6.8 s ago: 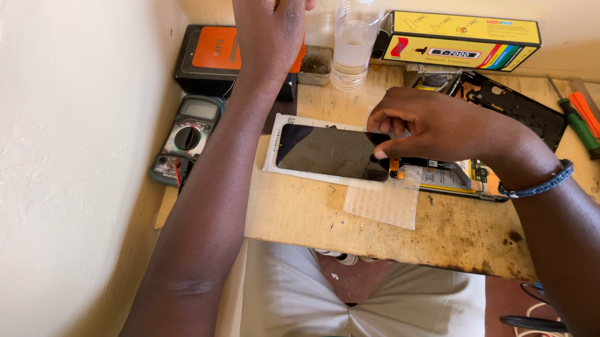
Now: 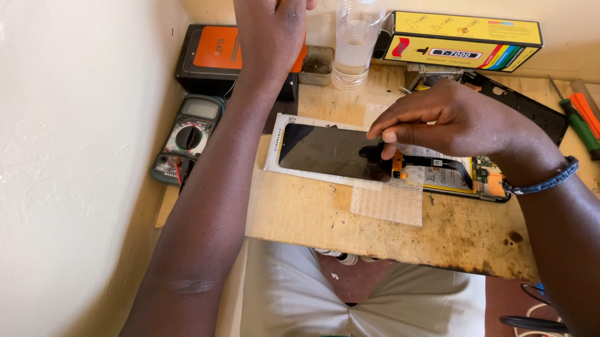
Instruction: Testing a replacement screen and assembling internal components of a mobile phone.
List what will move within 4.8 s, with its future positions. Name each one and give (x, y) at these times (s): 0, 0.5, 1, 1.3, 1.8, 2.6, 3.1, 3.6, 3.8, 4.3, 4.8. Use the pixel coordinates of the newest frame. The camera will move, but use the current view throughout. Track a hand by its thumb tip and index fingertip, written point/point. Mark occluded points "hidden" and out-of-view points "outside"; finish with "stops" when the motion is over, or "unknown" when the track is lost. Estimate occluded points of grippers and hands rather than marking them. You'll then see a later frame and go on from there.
left hand: outside/(302, 11) outside/(303, 11) outside/(303, 14) outside/(304, 10) outside outside outside stops
right hand: (389, 139)/(369, 136) (386, 140)/(365, 135) (386, 134)/(363, 126) (385, 133)/(363, 127) (460, 100)/(436, 96) (381, 124)/(360, 113) (339, 156)/(315, 144) (342, 150)/(320, 139) (344, 146)/(322, 133) (345, 143)/(324, 127) (349, 140)/(331, 135)

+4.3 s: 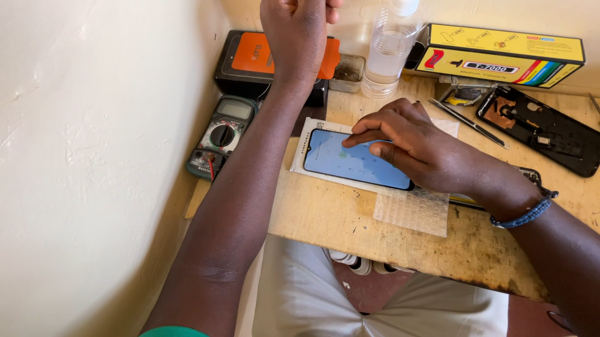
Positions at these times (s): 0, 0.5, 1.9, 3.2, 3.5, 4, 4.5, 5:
right hand: (374, 148)/(354, 132) (379, 145)/(361, 140) (379, 158)/(360, 156) (392, 147)/(379, 142) (395, 132)/(378, 135) (401, 123)/(393, 128) (411, 121)/(405, 131) (411, 129)/(403, 136)

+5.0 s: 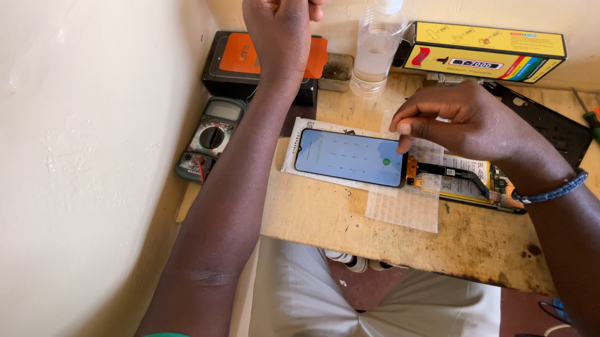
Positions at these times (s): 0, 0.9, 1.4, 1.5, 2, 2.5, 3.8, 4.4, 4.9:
right hand: (399, 127)/(392, 134) (404, 125)/(398, 130) (402, 129)/(396, 134) (403, 131)/(395, 135) (403, 138)/(389, 141) (403, 138)/(390, 139) (369, 145)/(351, 128) (374, 138)/(357, 126) (370, 152)/(348, 151)

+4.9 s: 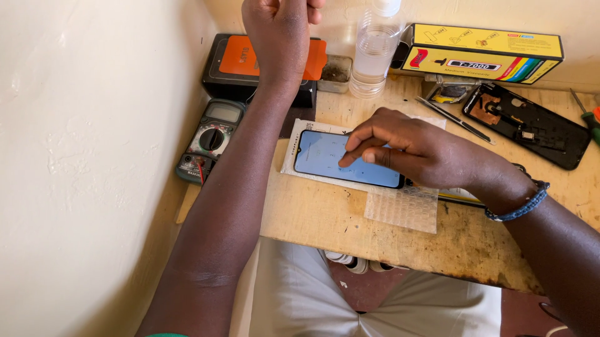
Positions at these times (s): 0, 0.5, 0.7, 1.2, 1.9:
left hand: outside/(315, 3) outside/(316, 0) outside/(317, 5) outside/(320, 1) outside/(331, 5)
right hand: (368, 153)/(346, 152) (371, 135)/(354, 129) (372, 133)/(355, 127) (372, 146)/(356, 147) (374, 131)/(361, 134)

